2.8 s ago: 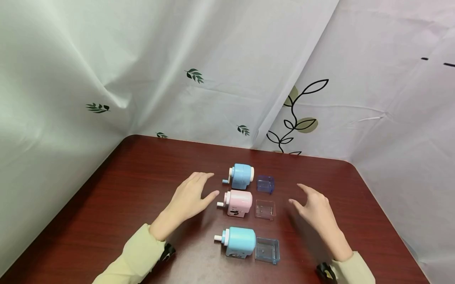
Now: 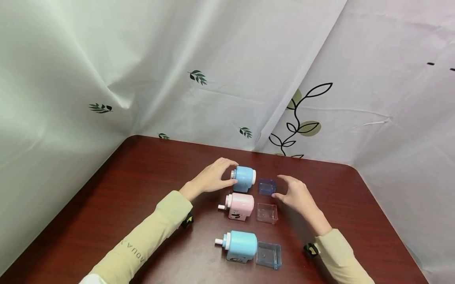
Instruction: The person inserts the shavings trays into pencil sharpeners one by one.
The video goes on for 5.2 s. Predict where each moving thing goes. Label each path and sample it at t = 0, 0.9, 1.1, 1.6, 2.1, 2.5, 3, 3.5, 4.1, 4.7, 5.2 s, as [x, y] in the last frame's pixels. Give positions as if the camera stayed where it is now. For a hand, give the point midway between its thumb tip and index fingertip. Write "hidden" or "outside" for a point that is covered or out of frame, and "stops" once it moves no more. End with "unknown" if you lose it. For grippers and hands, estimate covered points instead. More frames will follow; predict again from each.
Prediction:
translucent purple shavings tray: [267, 187] [267, 187] [267, 187] [267, 187] [267, 186] [267, 186] [267, 186] [266, 186] [263, 185] [258, 185] [258, 185]
left hand: [234, 174] [243, 175] [244, 175] [246, 177] stops
right hand: [274, 187] [271, 188] [270, 189] [269, 189] [266, 188] [265, 189] [265, 189] [265, 189] [259, 187] [254, 188] [253, 187]

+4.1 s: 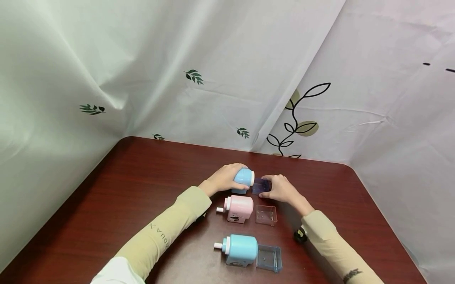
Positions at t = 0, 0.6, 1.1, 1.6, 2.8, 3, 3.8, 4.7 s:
translucent purple shavings tray: [262, 186] [257, 187] [257, 186] [255, 187] [254, 188] stops
right hand: [258, 189] [253, 189] [252, 188] [248, 188] [251, 188] [251, 188] [250, 188] [247, 188]

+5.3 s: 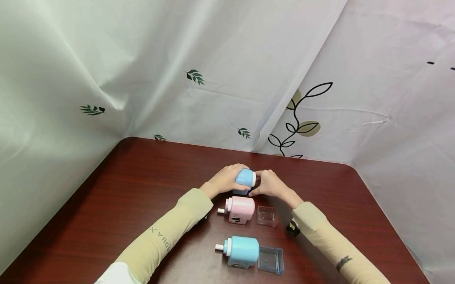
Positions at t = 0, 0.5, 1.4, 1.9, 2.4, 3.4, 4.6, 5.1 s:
right hand: [248, 189] [247, 190] [245, 189] [245, 189] [244, 189] [244, 187] [258, 181] [261, 181]

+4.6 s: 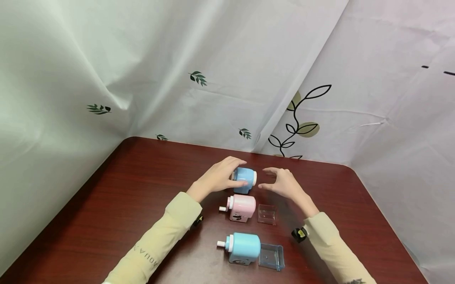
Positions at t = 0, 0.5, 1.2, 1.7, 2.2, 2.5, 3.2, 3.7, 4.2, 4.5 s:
left hand: [244, 174] [245, 179] [247, 190] [245, 198] [245, 203] [246, 206] stops
right hand: [259, 180] [262, 180] [264, 187] [265, 197] [267, 206] [268, 211] [270, 218] stops

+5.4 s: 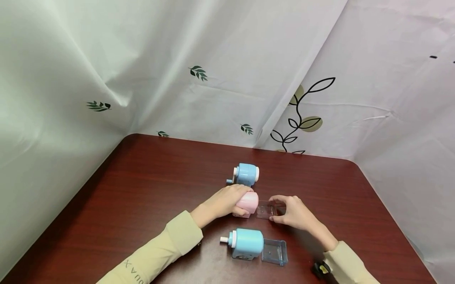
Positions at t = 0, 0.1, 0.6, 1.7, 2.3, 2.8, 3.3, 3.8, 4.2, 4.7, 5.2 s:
clear pinkish shavings tray: [266, 210] [265, 210] [262, 210] [257, 212] [255, 212] stops
right hand: [267, 213] [266, 213] [265, 212] [259, 213] [255, 213] [255, 213] [251, 212] stops

